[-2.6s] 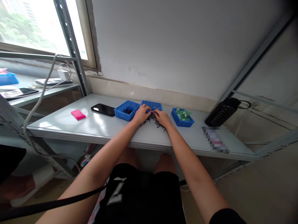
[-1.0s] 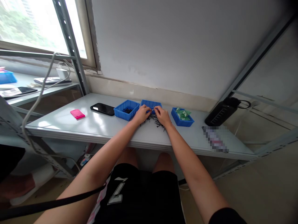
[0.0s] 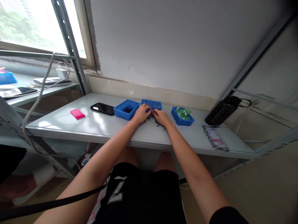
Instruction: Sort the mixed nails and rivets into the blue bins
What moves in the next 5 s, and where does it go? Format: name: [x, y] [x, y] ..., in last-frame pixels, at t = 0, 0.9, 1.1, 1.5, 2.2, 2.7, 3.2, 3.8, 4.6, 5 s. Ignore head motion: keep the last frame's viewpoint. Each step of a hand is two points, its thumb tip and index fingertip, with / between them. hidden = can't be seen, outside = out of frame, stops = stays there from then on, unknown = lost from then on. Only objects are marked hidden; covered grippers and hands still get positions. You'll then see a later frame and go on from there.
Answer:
right hand: [151, 115]/[152, 112] [154, 110]/[153, 109] [154, 110]/[153, 109] [153, 110]/[153, 109] [153, 111]/[154, 109] [153, 112]/[153, 110] [155, 109]/[156, 107] [155, 109]/[154, 108] [160, 106]/[161, 105] [157, 109]/[158, 108]

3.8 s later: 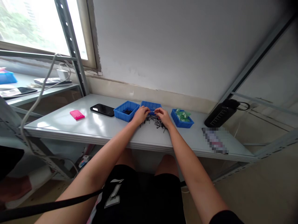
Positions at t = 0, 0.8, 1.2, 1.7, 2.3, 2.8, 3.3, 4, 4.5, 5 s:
small bunch of silver rivets: [155, 112] [162, 108] [159, 111] [158, 112] [157, 112] stops
left hand: [151, 112]/[150, 109] [151, 116]/[150, 113] [150, 117]/[149, 115] [149, 116]/[148, 114] [152, 120]/[151, 117] [152, 115]/[151, 112] [151, 114]/[150, 111] [151, 113]/[150, 111] stops
right hand: [154, 111]/[154, 110] [160, 108]/[161, 107] [157, 111]/[158, 109] [157, 112]/[158, 110] unknown

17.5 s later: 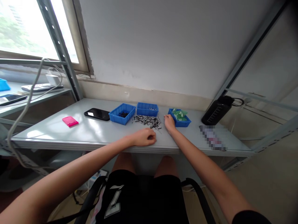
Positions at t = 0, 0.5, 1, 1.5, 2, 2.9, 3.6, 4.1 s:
small bunch of silver rivets: [165, 116] [159, 115] [153, 113] [169, 117] [159, 109] hidden [155, 116] [154, 117]
left hand: [158, 142]/[155, 140] [154, 131]/[154, 128] [161, 142]/[165, 139] [155, 135]/[154, 132] [160, 147]/[160, 148] [158, 130]/[158, 128] [149, 116]/[147, 113] [150, 120]/[148, 117]

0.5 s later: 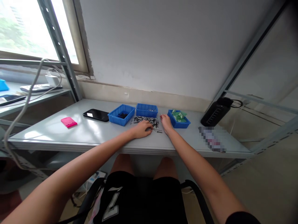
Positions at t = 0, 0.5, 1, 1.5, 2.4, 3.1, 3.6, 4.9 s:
small bunch of silver rivets: [158, 115] [153, 114] [169, 118] [158, 109] hidden [154, 117] stops
left hand: [154, 132]/[153, 129] [160, 143]/[164, 140] [154, 135]/[153, 133] [159, 148]/[159, 149] [157, 131]/[157, 129] [148, 117]/[147, 114] [149, 120]/[148, 118] [151, 123]/[150, 120]

